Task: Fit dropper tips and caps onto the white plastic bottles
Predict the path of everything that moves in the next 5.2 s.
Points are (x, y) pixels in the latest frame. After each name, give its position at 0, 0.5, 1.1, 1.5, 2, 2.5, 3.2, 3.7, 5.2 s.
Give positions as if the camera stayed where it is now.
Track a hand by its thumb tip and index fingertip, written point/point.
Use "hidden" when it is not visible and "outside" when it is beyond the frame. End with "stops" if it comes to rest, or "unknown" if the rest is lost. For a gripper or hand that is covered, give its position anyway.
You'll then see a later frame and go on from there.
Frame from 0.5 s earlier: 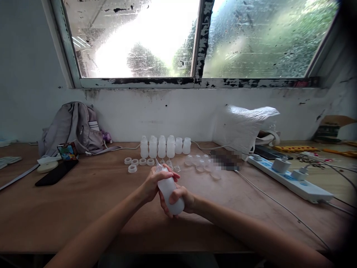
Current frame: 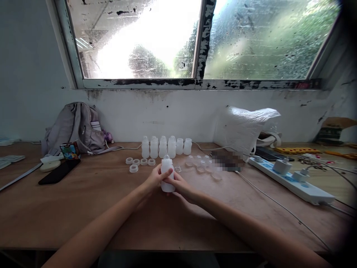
white plastic bottle: (167, 176) (162, 171) (160, 169) (164, 172) (164, 171) (161, 171) (160, 170) (162, 173) (161, 169)
clear plastic cap: (199, 159) (200, 158) (195, 161) (184, 160) (178, 166) (173, 170) (172, 169) (173, 173) (171, 167)
left hand: (171, 169)/(172, 168) (168, 166)/(165, 165) (165, 166)/(164, 164) (168, 172)/(165, 166) (168, 174)/(166, 166) (164, 176)/(165, 167) (163, 175)/(164, 167) (165, 177)/(166, 169) (167, 175)/(164, 162)
right hand: (164, 181)/(161, 176) (199, 158)/(198, 156) (195, 164)/(197, 164) (187, 155)/(185, 159) (181, 161)/(180, 166) (178, 163)/(178, 171) (178, 165)/(176, 170) (180, 171)/(180, 173) (177, 164)/(174, 164)

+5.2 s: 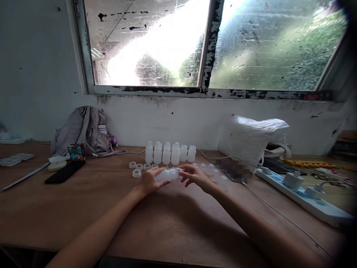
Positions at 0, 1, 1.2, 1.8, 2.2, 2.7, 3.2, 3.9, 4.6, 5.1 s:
white plastic bottle: (165, 176) (183, 157) stops
clear plastic cap: (175, 173) (183, 149) stops
white plastic collar ring: (137, 173) hidden hidden hidden (145, 170) (169, 186) (169, 187) (169, 185) (171, 180) (171, 181)
clear silicone tip: (181, 177) (181, 177) (181, 177) (181, 177) (181, 178) (174, 182) (172, 182) stops
left hand: (170, 182)/(167, 168) (148, 172)/(149, 166) (146, 172)/(146, 165) (144, 174)/(141, 166) (149, 173)/(149, 165) (175, 191)/(174, 184) (176, 196)/(176, 187) (175, 192)/(174, 182) (168, 174)/(169, 175) (170, 185)/(171, 178)
right hand: (181, 172)/(178, 171) (185, 147)/(188, 143) (185, 147)/(187, 144) (183, 162)/(183, 160) (178, 179)/(179, 178) (177, 182)/(174, 179) (180, 182)/(175, 179) (179, 182)/(174, 180) (175, 179)/(176, 180) (174, 183)/(174, 179)

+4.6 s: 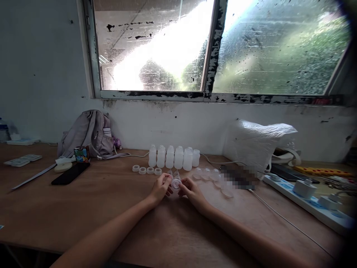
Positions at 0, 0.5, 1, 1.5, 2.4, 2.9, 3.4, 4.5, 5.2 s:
left hand: (173, 178)/(173, 179) (174, 189)/(175, 182) (175, 190)/(178, 182) (175, 189)/(178, 181) (176, 188)/(177, 182) (176, 181)/(177, 182) (177, 184)/(176, 188) (176, 184)/(175, 188) (175, 183)/(175, 184)

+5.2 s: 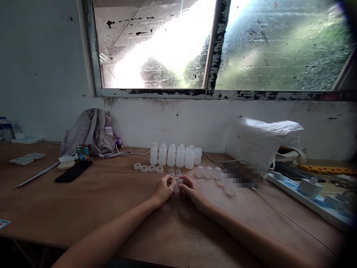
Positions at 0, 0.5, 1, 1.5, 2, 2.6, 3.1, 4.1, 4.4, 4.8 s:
left hand: (177, 181)/(177, 182) (176, 186)/(177, 180) (177, 186)/(177, 180) (176, 184)/(176, 179) (177, 182)/(176, 185) (176, 187)/(176, 181) (177, 186)/(176, 182) (173, 183)/(173, 177) (174, 180)/(175, 174) (181, 189)/(180, 181)

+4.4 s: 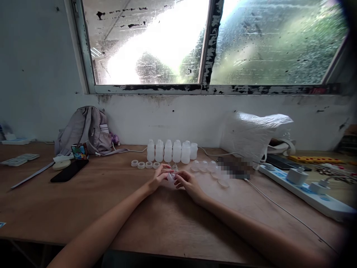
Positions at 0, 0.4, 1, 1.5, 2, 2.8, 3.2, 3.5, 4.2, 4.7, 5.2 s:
white plastic collar ring: (171, 178) (171, 178) (169, 179) (161, 169) (158, 160) (170, 166) (170, 165) (174, 165) (175, 167) (174, 168) (175, 173)
clear silicone tip: (172, 176) (173, 176) (171, 177) (161, 167) (160, 159) (170, 163) (170, 163) (175, 162) (178, 165) (177, 166) (178, 171)
white plastic bottle: (194, 152) (194, 152) (194, 152) (194, 152) (180, 163) (169, 178) (168, 179) (171, 176) (166, 175) (162, 175) (163, 178)
left hand: (170, 175)/(171, 170) (177, 183)/(176, 175) (173, 182)/(172, 175) (162, 168)/(164, 167) (159, 159)/(162, 157) (170, 166)/(171, 161) (172, 169)/(171, 162) (178, 183)/(173, 171) (169, 173)/(170, 172) (164, 170)/(167, 176) (165, 173)/(168, 178)
right hand: (177, 175)/(175, 176) (178, 174)/(177, 177) (190, 155)/(188, 154) (196, 147)/(197, 146) (184, 152)/(188, 145) (171, 174)/(172, 160) (175, 168)/(172, 165) (177, 164)/(179, 167) (181, 164)/(179, 167) (179, 168)/(175, 164) (179, 167)/(180, 176)

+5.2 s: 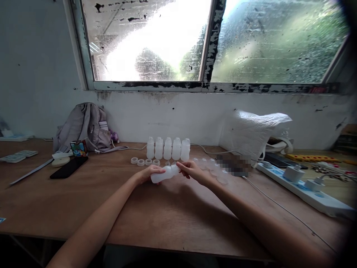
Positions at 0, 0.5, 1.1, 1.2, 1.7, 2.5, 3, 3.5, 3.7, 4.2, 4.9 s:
white plastic collar ring: (175, 170) (175, 171) (175, 166) (176, 168) (180, 170) (153, 145) (157, 148) (169, 142) (198, 119) (198, 141) (194, 143)
clear silicone tip: (178, 168) (179, 170) (178, 163) (179, 165) hidden hidden hidden hidden (205, 113) hidden hidden
white plastic bottle: (163, 175) (165, 176) (166, 173) (168, 175) (175, 184) (154, 154) (157, 160) (167, 152) (189, 126) (196, 148) (193, 150)
left hand: (165, 170)/(168, 175) (167, 171)/(168, 177) (170, 170)/(171, 173) (173, 172)/(174, 173) (183, 184)/(184, 181) (163, 157)/(157, 150) (164, 161)/(161, 157) (165, 168)/(162, 158) (162, 171)/(158, 161) (160, 170)/(159, 164) (159, 170)/(159, 169)
right hand: (179, 165)/(180, 173) (179, 163)/(182, 175) (179, 161)/(175, 161) (178, 162)/(173, 161) (177, 163)/(174, 164) (147, 145)/(149, 141) (156, 151)/(156, 149) (165, 141)/(168, 142) (198, 118)/(198, 117) (196, 141)/(200, 137) (192, 145)/(197, 139)

